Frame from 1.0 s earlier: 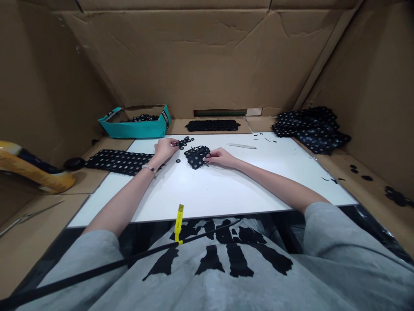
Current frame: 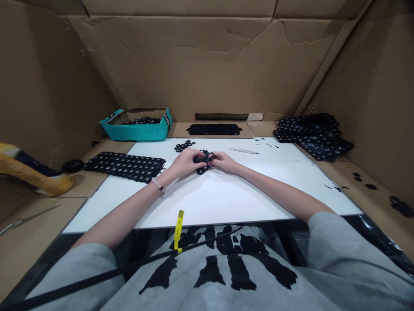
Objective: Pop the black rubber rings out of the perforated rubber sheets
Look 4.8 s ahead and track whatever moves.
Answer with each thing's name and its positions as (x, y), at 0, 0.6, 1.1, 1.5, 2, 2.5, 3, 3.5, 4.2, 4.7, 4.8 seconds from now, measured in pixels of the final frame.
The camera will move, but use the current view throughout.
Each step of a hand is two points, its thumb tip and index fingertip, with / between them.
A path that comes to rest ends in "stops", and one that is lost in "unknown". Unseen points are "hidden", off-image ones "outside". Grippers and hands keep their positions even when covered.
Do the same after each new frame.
left hand: (205, 162)/(204, 158) (208, 164)/(204, 161) (208, 165)/(204, 164) (205, 159)/(204, 157) (208, 163)/(206, 161) (208, 162)/(207, 163) (201, 154)/(201, 158) (178, 147)/(179, 148) (209, 163)/(205, 163) (185, 145)/(184, 149) (182, 147)/(181, 149)

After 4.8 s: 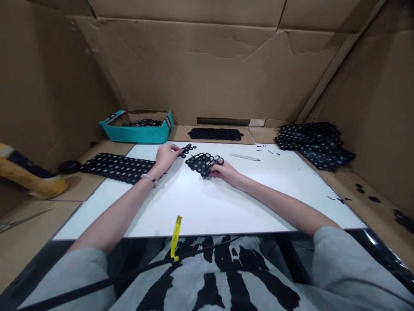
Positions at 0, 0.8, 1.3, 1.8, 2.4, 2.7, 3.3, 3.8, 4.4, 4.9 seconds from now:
black perforated rubber sheet: (202, 163) (208, 164) (205, 165) (211, 164) (210, 164) (206, 164) (212, 165) (211, 166) (207, 166) (212, 166)
left hand: (182, 150)/(181, 153) (209, 170)/(206, 169) (184, 153)/(184, 153) (209, 168)/(206, 168) (204, 164)/(203, 164) (182, 148)/(181, 150) (210, 169)/(208, 165) (207, 169)/(204, 166) (185, 151)/(184, 152) (209, 168)/(206, 165)

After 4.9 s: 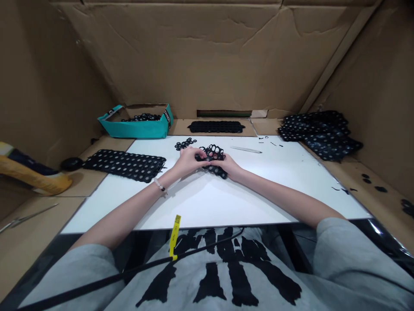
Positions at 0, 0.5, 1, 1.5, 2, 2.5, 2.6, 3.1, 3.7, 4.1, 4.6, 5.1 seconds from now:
left hand: (209, 162)/(206, 159) (208, 159)/(205, 160) (190, 148)/(191, 143) (199, 152)/(199, 152) (193, 148)/(193, 147) (208, 160)/(206, 160) (204, 155)/(202, 156) (186, 147)/(185, 143) (199, 149)/(199, 151) (184, 145)/(185, 144) (207, 161)/(205, 158) (182, 143)/(180, 142)

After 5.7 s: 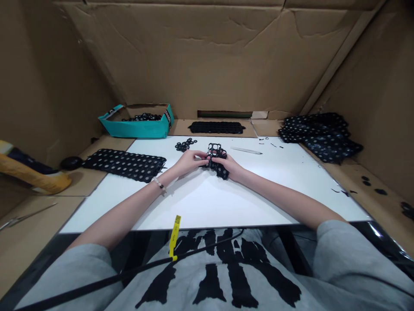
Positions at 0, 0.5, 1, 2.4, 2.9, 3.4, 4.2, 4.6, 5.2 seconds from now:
left hand: (209, 161)/(208, 158) (212, 162)/(209, 160) (208, 158)/(206, 158) (204, 158)/(203, 160) (177, 143)/(177, 144) (204, 158)/(201, 161) (208, 163)/(203, 157) (207, 158)/(201, 155) (203, 158)/(202, 159)

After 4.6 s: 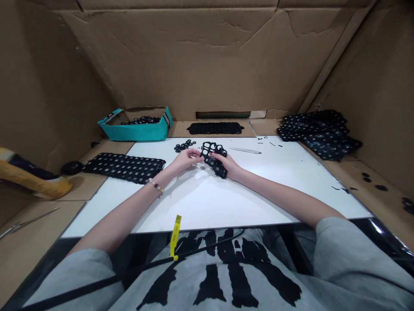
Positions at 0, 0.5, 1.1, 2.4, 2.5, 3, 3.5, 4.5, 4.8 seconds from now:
right hand: (211, 154)/(209, 155) (209, 157)/(208, 158) (210, 158)/(210, 157) (209, 161)/(212, 157) stops

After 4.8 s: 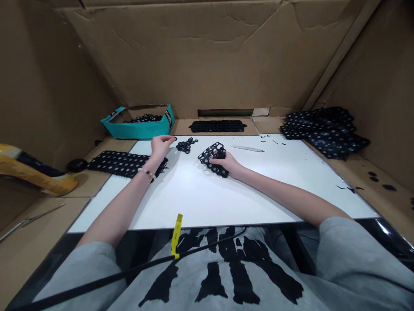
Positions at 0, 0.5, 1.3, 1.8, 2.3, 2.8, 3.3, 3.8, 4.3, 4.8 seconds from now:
left hand: (177, 140)/(176, 140) (205, 157)/(203, 155) (186, 142)/(185, 143) (187, 143)/(187, 140) (205, 156)/(203, 158) (183, 145)/(182, 145) (208, 159)/(206, 159) (180, 142)/(179, 143) (210, 162)/(207, 158) (209, 159)/(207, 155)

